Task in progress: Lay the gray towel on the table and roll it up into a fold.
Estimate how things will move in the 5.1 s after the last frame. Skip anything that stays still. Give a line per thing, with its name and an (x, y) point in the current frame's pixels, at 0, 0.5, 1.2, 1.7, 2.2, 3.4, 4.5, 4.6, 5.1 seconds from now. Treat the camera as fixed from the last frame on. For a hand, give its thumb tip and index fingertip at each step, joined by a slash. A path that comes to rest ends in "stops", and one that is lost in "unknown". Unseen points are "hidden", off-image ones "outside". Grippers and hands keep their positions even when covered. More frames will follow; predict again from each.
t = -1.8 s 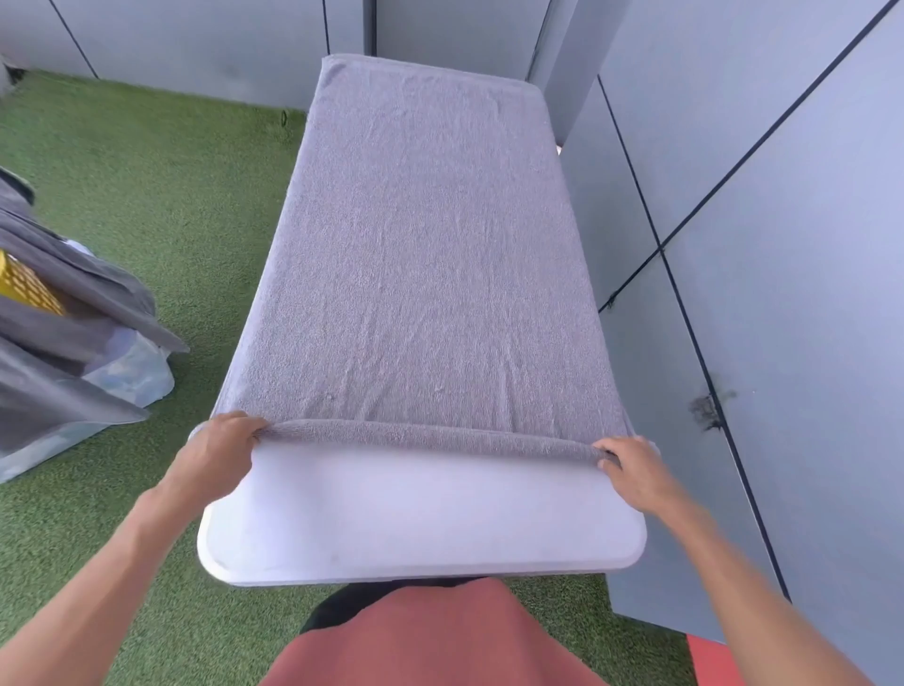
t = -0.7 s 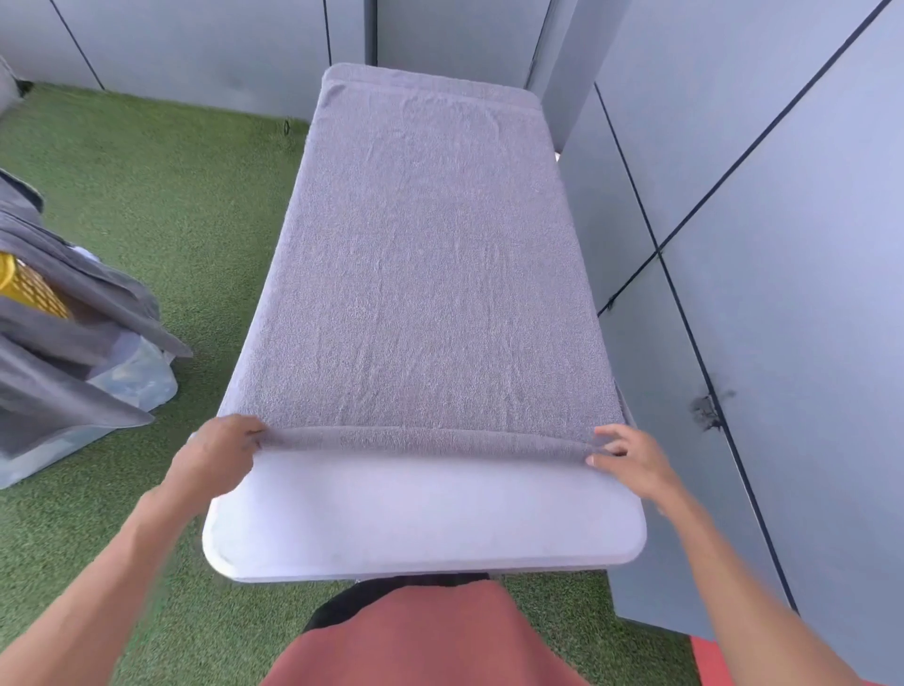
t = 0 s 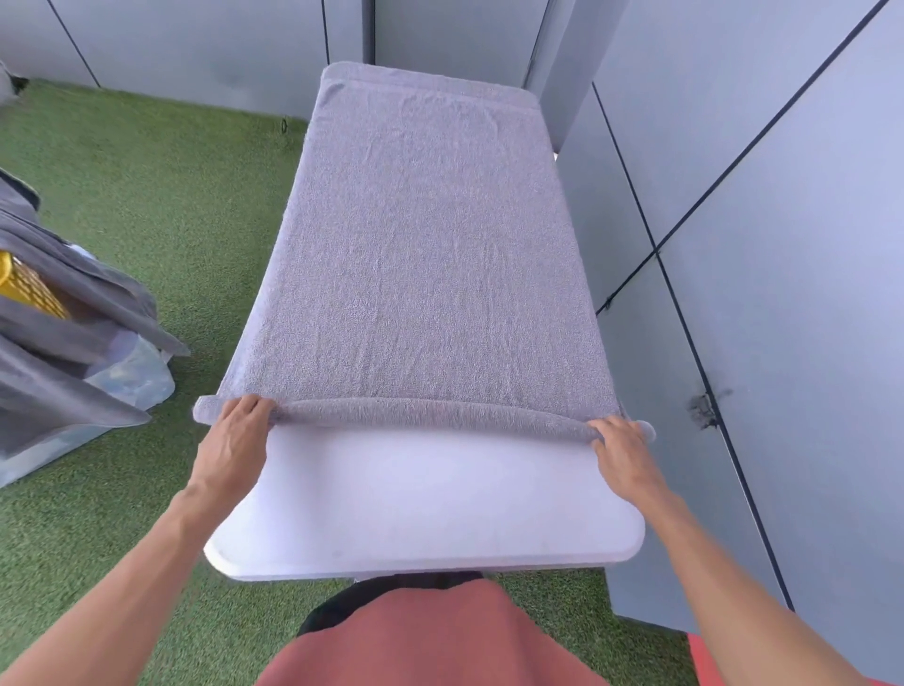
gray terry towel: (425, 263) (422, 263) (425, 265) (426, 262) (426, 275) (426, 279) (426, 280) (425, 283) (422, 295)
left hand: (256, 429)/(263, 424) (254, 431)/(264, 422) (256, 419)/(266, 402) (257, 423)/(272, 410) (262, 417)/(264, 408) (270, 445)/(274, 409) (271, 424)/(281, 397) (266, 424)/(279, 405) (258, 437)/(273, 418)
right hand: (601, 445)/(592, 429) (595, 445)/(601, 442) (591, 440)/(596, 421) (598, 437)/(596, 422) (596, 440)/(600, 430) (582, 463)/(594, 432) (585, 430)/(588, 415) (597, 430)/(590, 430) (591, 450)/(589, 432)

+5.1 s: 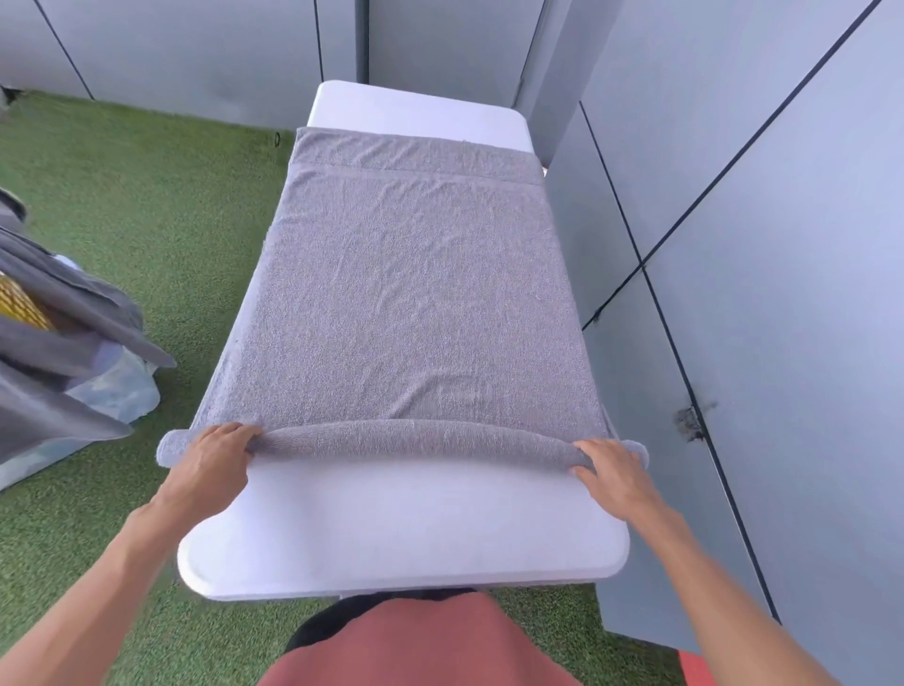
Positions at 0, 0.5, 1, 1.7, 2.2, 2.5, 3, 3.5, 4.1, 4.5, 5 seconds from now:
gray terry towel: (407, 308) (406, 312) (408, 315) (409, 306) (409, 317) (412, 315) (410, 325) (410, 320) (411, 332) stops
left hand: (239, 452)/(255, 432) (240, 467)/(247, 441) (237, 449)/(253, 432) (254, 441)/(264, 419) (254, 442)/(260, 431) (254, 461)/(263, 420) (249, 429)/(258, 409) (252, 446)/(266, 416) (261, 449)/(261, 425) (256, 440)/(267, 417) (273, 461)/(269, 419)
right hand: (575, 464)/(573, 446) (560, 480)/(574, 452) (569, 470)/(572, 459) (566, 445)/(569, 426) (583, 451)/(578, 445) (568, 471)/(573, 439) (572, 450)/(575, 426) (564, 454)/(569, 429) (554, 463)/(565, 441) (558, 457)/(563, 436) (547, 468)/(560, 433)

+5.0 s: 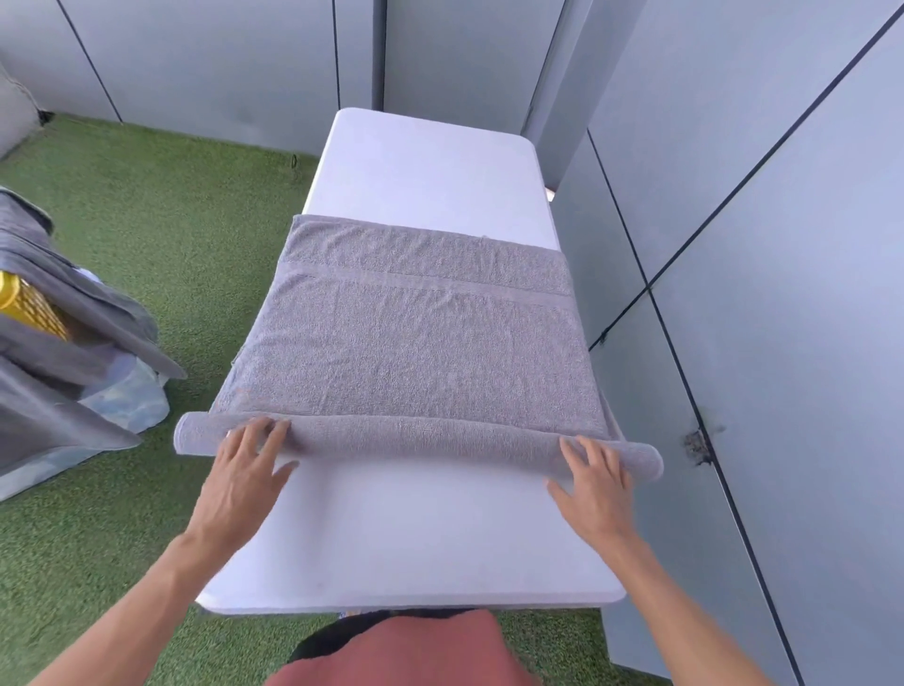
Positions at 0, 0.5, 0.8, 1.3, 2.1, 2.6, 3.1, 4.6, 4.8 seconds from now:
gray terry towel: (420, 354) (419, 372) (422, 364) (419, 380) (418, 392) (422, 384) (421, 400) (418, 421) (421, 417)
left hand: (280, 473)/(277, 432) (273, 455)/(287, 430) (287, 470)/(291, 421) (274, 452)/(292, 425) (280, 454)/(297, 428) (285, 452)/(303, 412) (276, 435)/(283, 419) (283, 447)/(293, 417) (303, 471)/(307, 417)
right hand: (552, 488)/(566, 453) (560, 483)/(559, 466) (549, 478)/(565, 450) (559, 491)/(561, 470) (557, 482)/(559, 459) (548, 470)/(559, 436) (565, 462)/(568, 449) (547, 468)/(549, 436) (537, 466)/(553, 428)

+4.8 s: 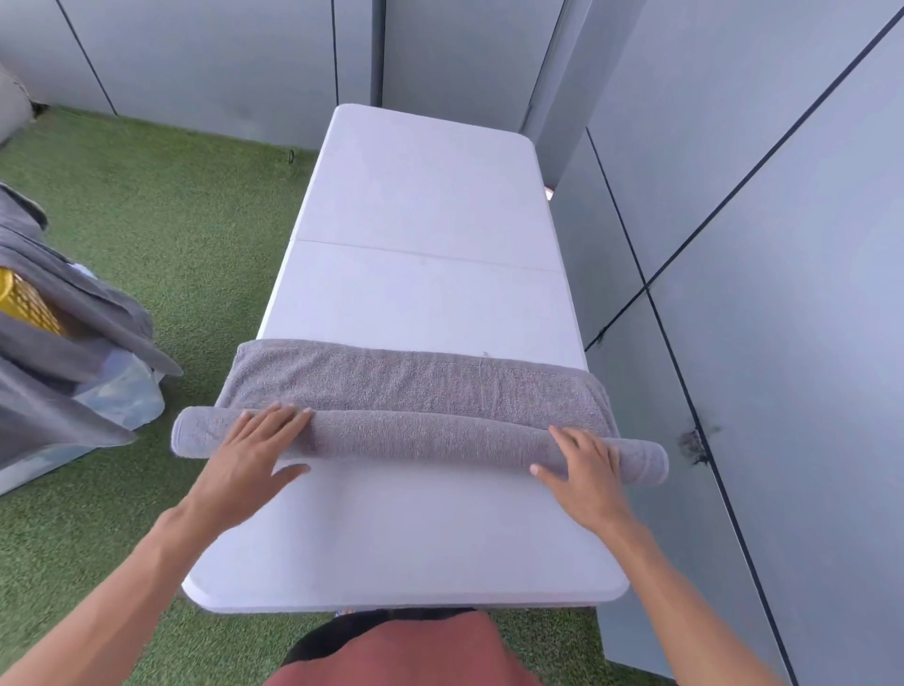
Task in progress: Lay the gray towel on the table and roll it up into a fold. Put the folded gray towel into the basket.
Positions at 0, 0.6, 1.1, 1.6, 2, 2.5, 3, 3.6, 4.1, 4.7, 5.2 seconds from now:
gray terry towel: (420, 416) (418, 427) (417, 438) (420, 430) (418, 434) (423, 392) (438, 434) (393, 452) (190, 444) outside outside
left hand: (301, 470)/(305, 415) (296, 425)/(303, 404) (296, 457)/(305, 419) (289, 462)/(301, 407) (288, 435)/(288, 395) (336, 445)/(304, 436) (439, 475)/(404, 467) (387, 498)/(378, 505) (144, 499)/(139, 492) outside outside
right hand: (536, 465)/(552, 428) (548, 444)/(554, 419) (542, 486)/(537, 458) (549, 466)/(555, 422) (558, 455)/(570, 423) (517, 457)/(541, 447) (467, 464)/(476, 433) (387, 553)/(441, 444) (168, 511)/(225, 414) outside outside

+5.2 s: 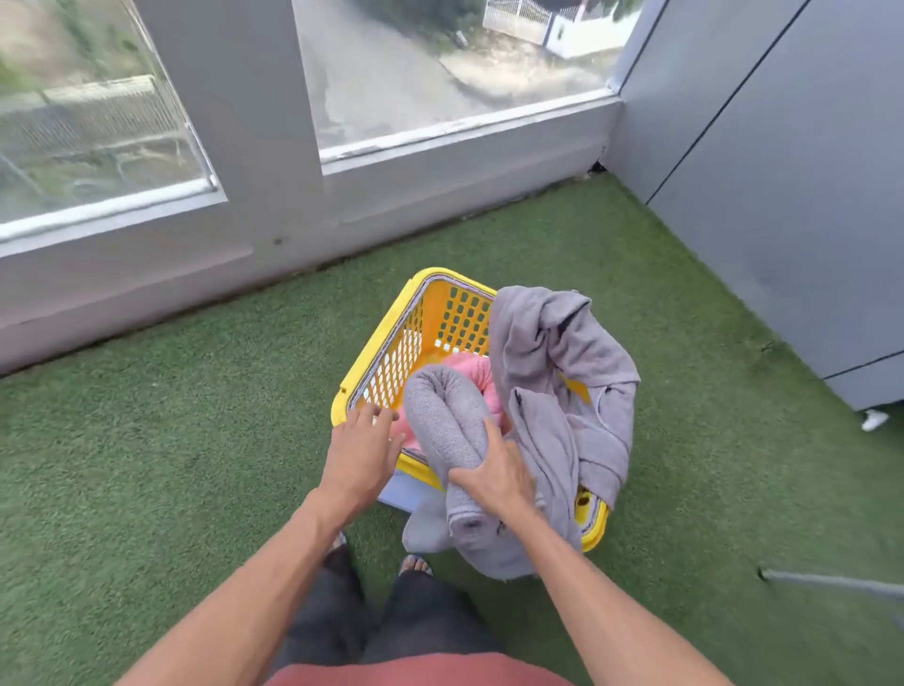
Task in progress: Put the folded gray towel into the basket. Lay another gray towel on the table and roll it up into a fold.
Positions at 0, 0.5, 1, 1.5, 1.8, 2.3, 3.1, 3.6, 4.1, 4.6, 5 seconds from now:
gray terry towel: (453, 441) (441, 383) (442, 393) (442, 393) (442, 393) (442, 393) (442, 393) hidden hidden hidden hidden
gray towel with white tag: (547, 460) (547, 460) (547, 460) (547, 460) (523, 490) (551, 512) outside outside outside outside outside
left hand: (401, 438)/(392, 423) (408, 360)/(406, 326) (412, 354)/(410, 321) (538, 415)/(530, 396) (554, 427)/(562, 401) (614, 475)/(607, 471) outside outside outside outside outside
right hand: (448, 472)/(489, 414) (423, 413)/(465, 371) (479, 403)/(491, 388) (567, 434)/(569, 433) (581, 432)/(578, 436) (627, 494)/(635, 480) outside outside outside outside outside

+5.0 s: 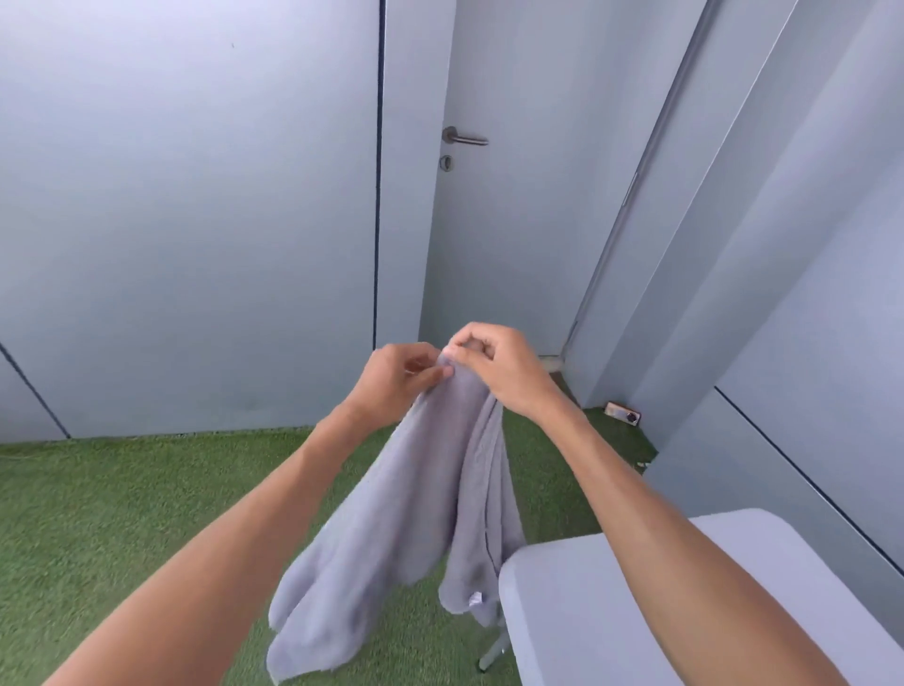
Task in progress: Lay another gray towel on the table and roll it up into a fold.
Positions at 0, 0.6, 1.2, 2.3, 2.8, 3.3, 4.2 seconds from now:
gray towel with white tag: (412, 509) (447, 401) (430, 419) (423, 420) (420, 415) (430, 424) (422, 439)
left hand: (451, 374)/(445, 377) (421, 289)/(419, 298) (436, 329)/(434, 343) (417, 354)/(413, 365) (406, 333)/(404, 349) (428, 344)/(422, 355) (433, 335)/(429, 350)
right hand: (450, 347)/(451, 357) (478, 348)/(475, 362) (450, 318)/(454, 330) (474, 337)/(481, 342) (464, 354)/(474, 363) (455, 349)/(465, 358) (454, 377)/(460, 387)

